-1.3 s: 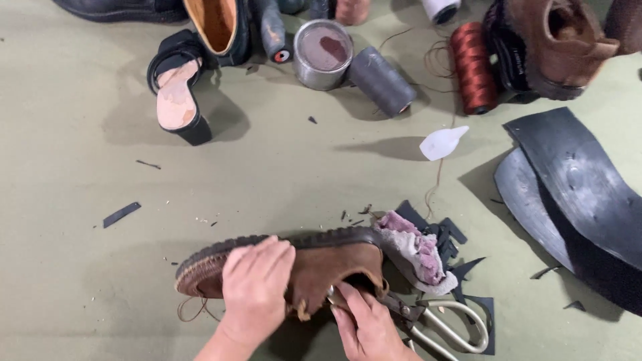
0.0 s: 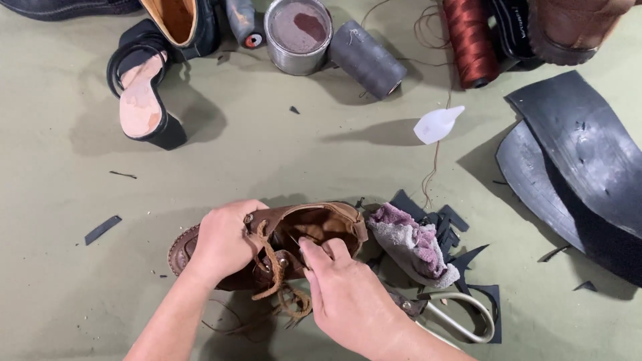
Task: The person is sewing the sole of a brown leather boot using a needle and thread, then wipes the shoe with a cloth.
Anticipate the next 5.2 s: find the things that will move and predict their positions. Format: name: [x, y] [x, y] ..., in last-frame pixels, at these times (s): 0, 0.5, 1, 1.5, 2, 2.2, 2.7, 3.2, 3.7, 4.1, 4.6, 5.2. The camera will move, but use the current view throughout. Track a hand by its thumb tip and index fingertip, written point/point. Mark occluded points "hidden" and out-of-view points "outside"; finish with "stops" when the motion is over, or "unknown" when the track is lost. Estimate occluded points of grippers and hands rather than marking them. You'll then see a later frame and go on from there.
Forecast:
brown leather lace-up boot: [276, 247] [274, 246] [274, 245] [272, 247] [273, 244] [273, 244] [273, 245] [274, 244] [272, 245] [272, 244] [270, 244] [270, 262]
stitching awl needle: [304, 248] [298, 246] [300, 247] [294, 254] [305, 255] [304, 254] [303, 255] [304, 254] [299, 249] [299, 253] [291, 253] [304, 269]
left hand: [256, 231]/[271, 226] [259, 230]/[272, 223] [263, 227]/[270, 223] [264, 230]/[271, 224] [258, 225]/[269, 218] [255, 227]/[269, 218] [260, 225]/[268, 219] [260, 225]/[264, 222] [260, 229]/[264, 223] [257, 238]/[259, 223] [258, 236]/[257, 226] [272, 263]/[259, 243]
right hand: [311, 275]/[304, 242] [313, 285]/[302, 242] [312, 271]/[301, 239] [304, 285]/[294, 249] [312, 272]/[304, 242] [312, 273]/[305, 241] [311, 271]/[305, 240] [309, 270]/[304, 240] [306, 281]/[302, 244] [301, 261]/[295, 241] [301, 272]/[286, 249] [303, 288]/[297, 279]

